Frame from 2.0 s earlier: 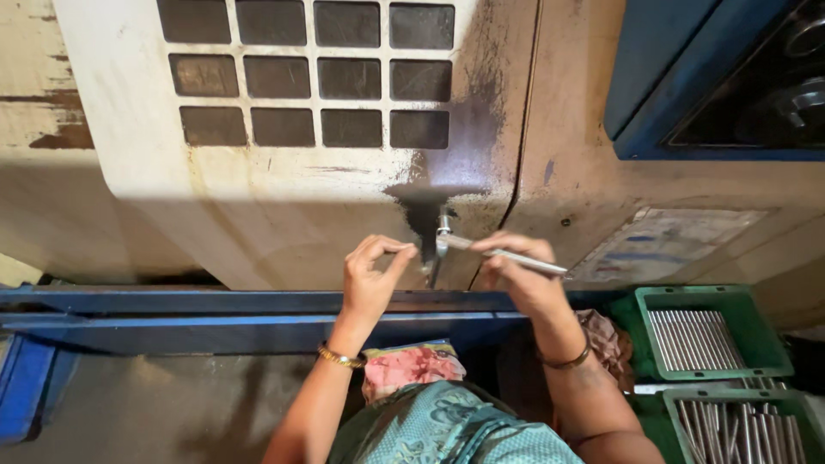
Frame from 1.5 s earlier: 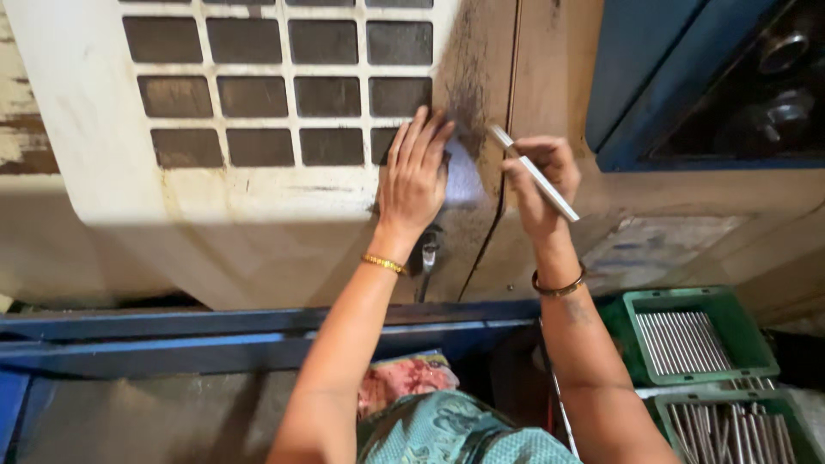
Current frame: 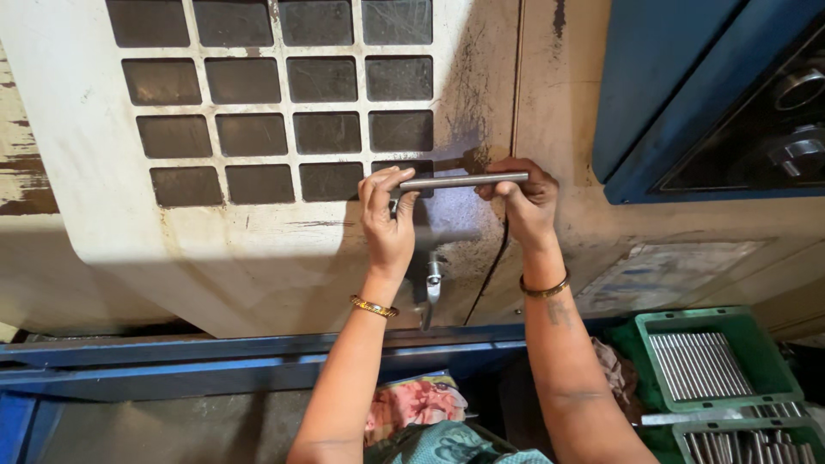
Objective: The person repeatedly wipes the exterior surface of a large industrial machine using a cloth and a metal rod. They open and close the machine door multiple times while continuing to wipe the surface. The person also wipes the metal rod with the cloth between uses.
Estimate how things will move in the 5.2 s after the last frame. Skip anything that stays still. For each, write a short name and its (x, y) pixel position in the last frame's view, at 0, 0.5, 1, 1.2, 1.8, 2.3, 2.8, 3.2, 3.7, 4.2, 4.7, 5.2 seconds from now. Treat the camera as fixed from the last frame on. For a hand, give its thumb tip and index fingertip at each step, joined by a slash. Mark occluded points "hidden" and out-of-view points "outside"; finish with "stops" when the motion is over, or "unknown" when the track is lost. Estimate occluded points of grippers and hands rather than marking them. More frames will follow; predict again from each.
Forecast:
steel rod: (464, 180) (462, 181) (466, 181) (460, 180) (453, 195) (411, 319) (412, 318) (422, 305) (427, 299) (416, 310) (446, 302) (507, 300)
left hand: (420, 189)/(411, 172) (417, 190)/(406, 174) (424, 192)/(412, 181) (417, 190)/(407, 177) (411, 223)/(402, 210) (362, 346)/(345, 340) (363, 345)/(347, 328) (358, 314)/(372, 300) (361, 309)/(377, 300) (393, 343)/(404, 321) (400, 342)/(404, 332) (396, 311)/(401, 309)
right hand: (501, 183)/(495, 169) (498, 186)/(493, 172) (507, 183)/(497, 175) (497, 183)/(495, 171) (488, 181)/(491, 154) (461, 304)/(474, 284) (468, 305)/(474, 289) (486, 294)/(474, 290) (491, 289)/(476, 279) (440, 285)/(423, 280) (489, 276)/(460, 283) (524, 286)/(468, 300)

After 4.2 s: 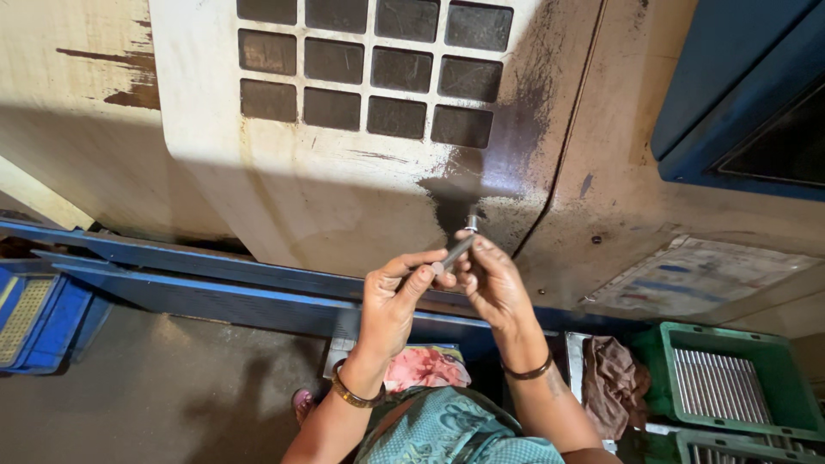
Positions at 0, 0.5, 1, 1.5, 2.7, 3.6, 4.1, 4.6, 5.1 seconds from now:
steel rod: (452, 254) (482, 250) (542, 255) (598, 177) (598, 164) stops
left hand: (429, 271)/(442, 255) (434, 276)/(439, 268) (434, 251)/(439, 250) (474, 186)/(469, 183) (518, 107)/(480, 35) (520, 108)/(486, 32) stops
right hand: (478, 240)/(462, 233) (528, 235)/(498, 237) (562, 243)/(503, 252) (578, 160)/(588, 137) (584, 150)/(589, 129) stops

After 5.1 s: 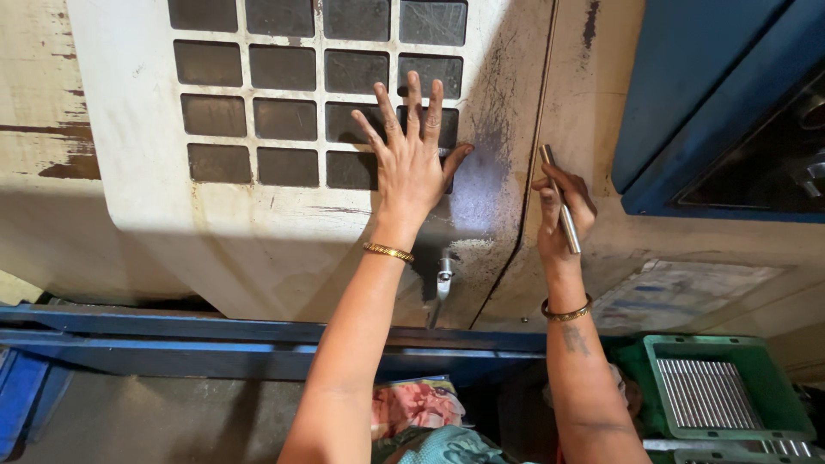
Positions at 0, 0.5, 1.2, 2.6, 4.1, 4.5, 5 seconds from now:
steel rod: (559, 200) (561, 200) (560, 199) (500, 273) (525, 207) (514, 208) (527, 204)
left hand: (475, 148)/(433, 83) (476, 149)/(439, 84) (477, 149)/(441, 85) (472, 327)/(480, 322) (456, 269)/(484, 245) stops
right hand: (545, 187)/(548, 166) (547, 189)/(548, 166) (548, 188)/(548, 166) (508, 238)/(479, 265) (493, 207)/(512, 184) (486, 208)/(499, 187) (508, 199)/(517, 178)

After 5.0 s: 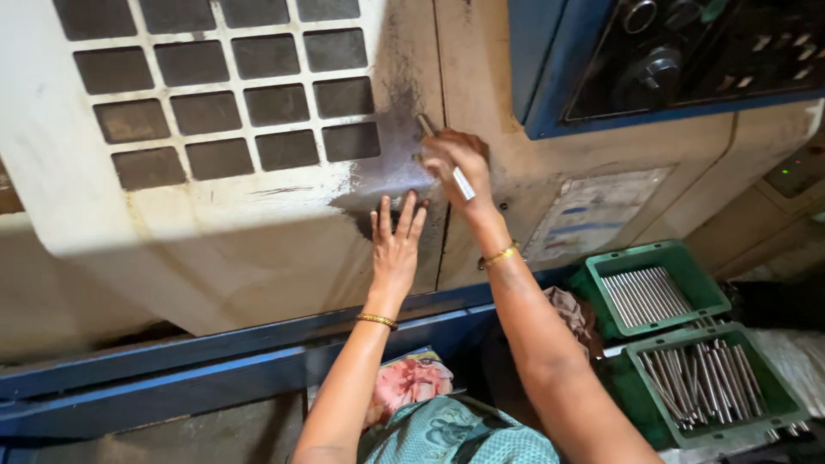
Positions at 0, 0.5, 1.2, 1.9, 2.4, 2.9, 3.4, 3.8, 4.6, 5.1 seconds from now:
steel rod: (447, 157) (474, 152) (433, 224) (437, 226) (471, 141) (454, 132) (465, 136) (478, 137) (507, 129) (536, 127)
sliding machine door with grid window: (258, 173) (258, 173) (258, 173) (258, 173) (258, 173) (258, 173) (262, 174) (261, 174) (175, 176) (142, 181)
left hand: (405, 234)/(425, 204) (402, 239)/(426, 204) (405, 250)/(401, 232) (401, 256)/(397, 225) (412, 230)/(417, 193) (407, 160)/(397, 119) (430, 211)/(419, 176) (419, 213)/(416, 180) (324, 215)/(320, 187) (289, 221)/(281, 192)
right hand: (430, 156)/(434, 136) (474, 134)/(452, 137) (418, 212)/(410, 228) (423, 216)/(414, 222) (453, 133)/(457, 110) (432, 138)/(438, 106) (445, 135)/(446, 115) (461, 134)/(461, 115) (499, 126)/(488, 111) (531, 124)/(516, 112)

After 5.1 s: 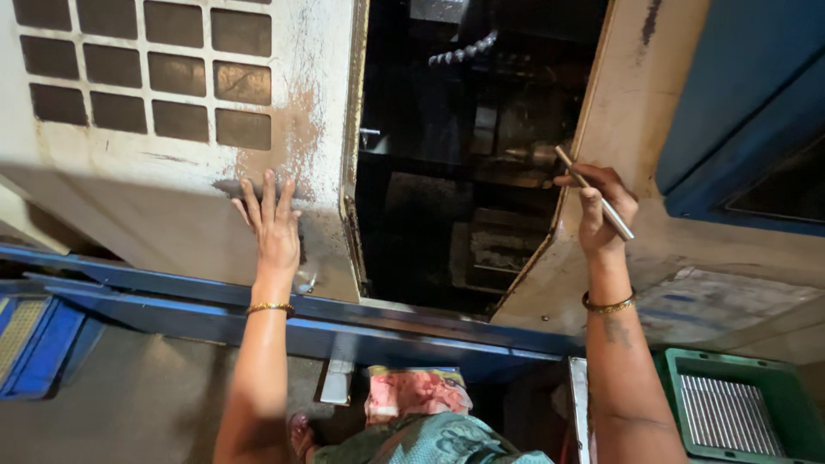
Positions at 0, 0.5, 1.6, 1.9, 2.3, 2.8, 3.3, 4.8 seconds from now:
steel rod: (594, 193) (507, 156) (426, 145) (406, 146) (391, 145) (380, 140) (375, 140) (399, 133)
steel rod: (370, 131) (370, 131) (410, 168) (396, 173) (431, 166) (386, 160) (384, 164) (453, 206)
left hand: (297, 212)/(293, 181) (362, 126)/(329, 76) (358, 152)/(345, 97) (358, 151)/(345, 99) (360, 148)/(346, 93) (354, 138)/(340, 85) (350, 141)/(337, 88) (383, 154)/(375, 108)
right hand: (586, 190)/(576, 167) (474, 165)/(457, 162) (460, 129)/(425, 138) (432, 125)/(409, 140) (420, 140)/(425, 142) (365, 146)/(407, 128) (361, 158)/(405, 133) (439, 203)/(440, 208)

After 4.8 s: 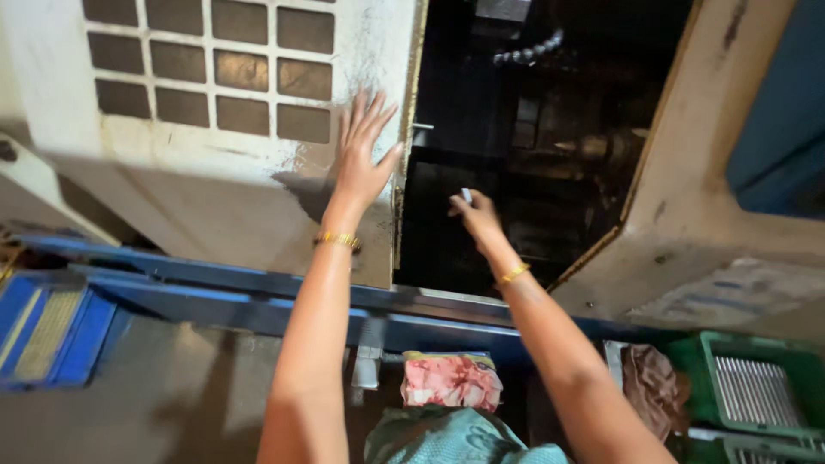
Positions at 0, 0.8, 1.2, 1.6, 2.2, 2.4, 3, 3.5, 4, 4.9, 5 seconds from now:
steel rod: (467, 197) outside outside (586, 290) (534, 266) (524, 295) (560, 347) (572, 358) (568, 355) (676, 370) (697, 366)
sliding machine door with grid window: (213, 129) (213, 131) (241, 134) (335, 141) (402, 146) stops
left hand: (402, 147)/(396, 101) (339, 240)/(297, 209) (366, 248)/(328, 216) (427, 255)/(401, 221) (475, 264)/(455, 228) (475, 278)/(450, 241) (591, 369)/(571, 339) (583, 351)/(574, 348) (574, 348)/(571, 346) (618, 412)/(633, 387) (621, 419)/(642, 395)
right hand: (452, 194)/(452, 199) outside (792, 173)/outside (591, 297)/(590, 281) (571, 304)/(550, 270) (541, 306)/(533, 284) (547, 346)/(545, 336) (551, 351)/(545, 341) (548, 350)/(544, 340) (683, 382)/(684, 368) (690, 372)/(698, 363)

